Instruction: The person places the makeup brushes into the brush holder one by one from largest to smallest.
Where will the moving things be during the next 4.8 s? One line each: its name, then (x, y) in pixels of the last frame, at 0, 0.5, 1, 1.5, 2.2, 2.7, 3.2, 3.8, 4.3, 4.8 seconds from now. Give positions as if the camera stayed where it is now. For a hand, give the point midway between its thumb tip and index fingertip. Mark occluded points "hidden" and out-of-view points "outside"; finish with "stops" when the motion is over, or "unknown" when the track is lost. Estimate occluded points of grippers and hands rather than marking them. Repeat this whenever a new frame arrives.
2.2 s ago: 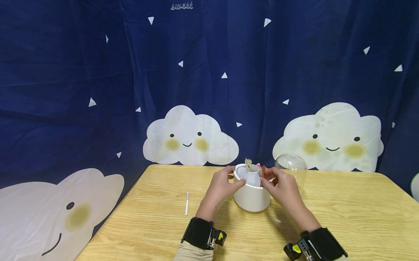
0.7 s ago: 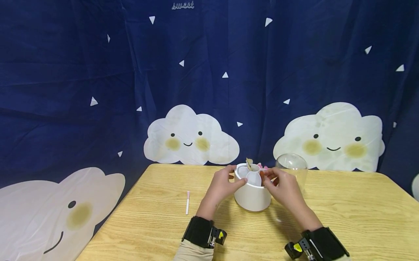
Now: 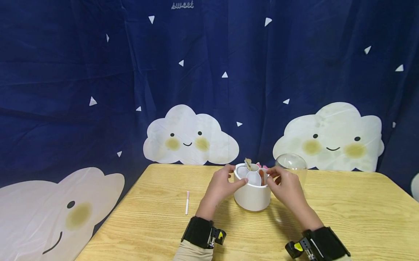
small white makeup brush with pink tip: (187, 203) (187, 203) (187, 203) (187, 203) (187, 203) (187, 203) (188, 203) (189, 199) (210, 177) (242, 168)
left hand: (243, 174) (244, 175) (244, 175) (243, 174) (212, 173) (189, 198) (189, 206) (190, 198) (212, 181) (242, 174)

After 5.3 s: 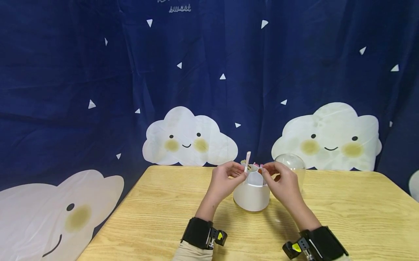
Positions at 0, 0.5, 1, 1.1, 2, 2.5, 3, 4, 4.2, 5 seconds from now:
small white makeup brush with pink tip: (246, 165) (255, 167) (257, 168) (258, 168) (258, 172) (257, 174) (255, 176) hidden hidden hidden
left hand: (248, 172) (256, 174) (254, 172) (249, 168) (240, 172) (242, 172) (242, 173) (240, 172) stops
right hand: (265, 169) (257, 168) (258, 168) (260, 167) (261, 172) (262, 175) (262, 177) (265, 173) (266, 173) (266, 183)

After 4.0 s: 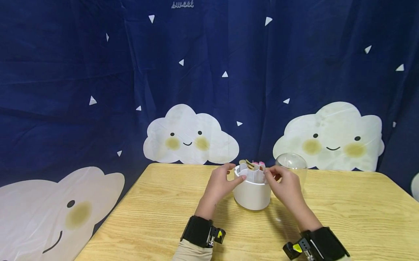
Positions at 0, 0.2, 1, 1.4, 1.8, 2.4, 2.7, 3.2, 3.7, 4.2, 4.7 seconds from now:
left hand: (242, 171) (241, 171) (240, 171) (240, 171) (240, 171) (239, 171) (237, 170) (241, 173) (237, 171) (232, 170) (236, 171)
right hand: (267, 172) (267, 172) (268, 182) (264, 179) (262, 180) (257, 181) (263, 174) (269, 169) stops

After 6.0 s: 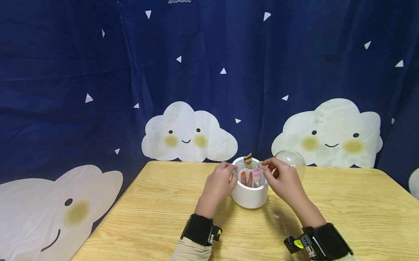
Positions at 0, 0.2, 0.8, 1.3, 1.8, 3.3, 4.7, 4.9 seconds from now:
clear plastic dome lid: (290, 170) (290, 170) (290, 170) (290, 170) (290, 170) (290, 170) (287, 175) (289, 158)
right hand: (266, 167) (266, 167) (266, 167) (266, 167) (266, 167) (266, 167) (291, 157) (300, 142)

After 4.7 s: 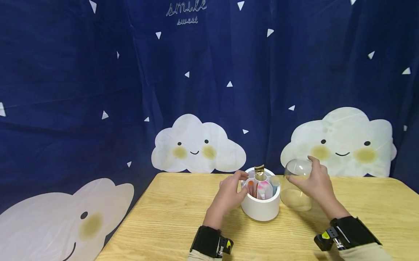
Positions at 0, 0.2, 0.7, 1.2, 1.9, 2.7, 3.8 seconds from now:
clear plastic dome lid: (297, 184) (298, 167) (291, 159) (283, 162) (272, 165) (261, 170) hidden
right hand: (301, 166) (309, 151) (306, 142) (297, 146) (283, 147) (264, 152) unknown

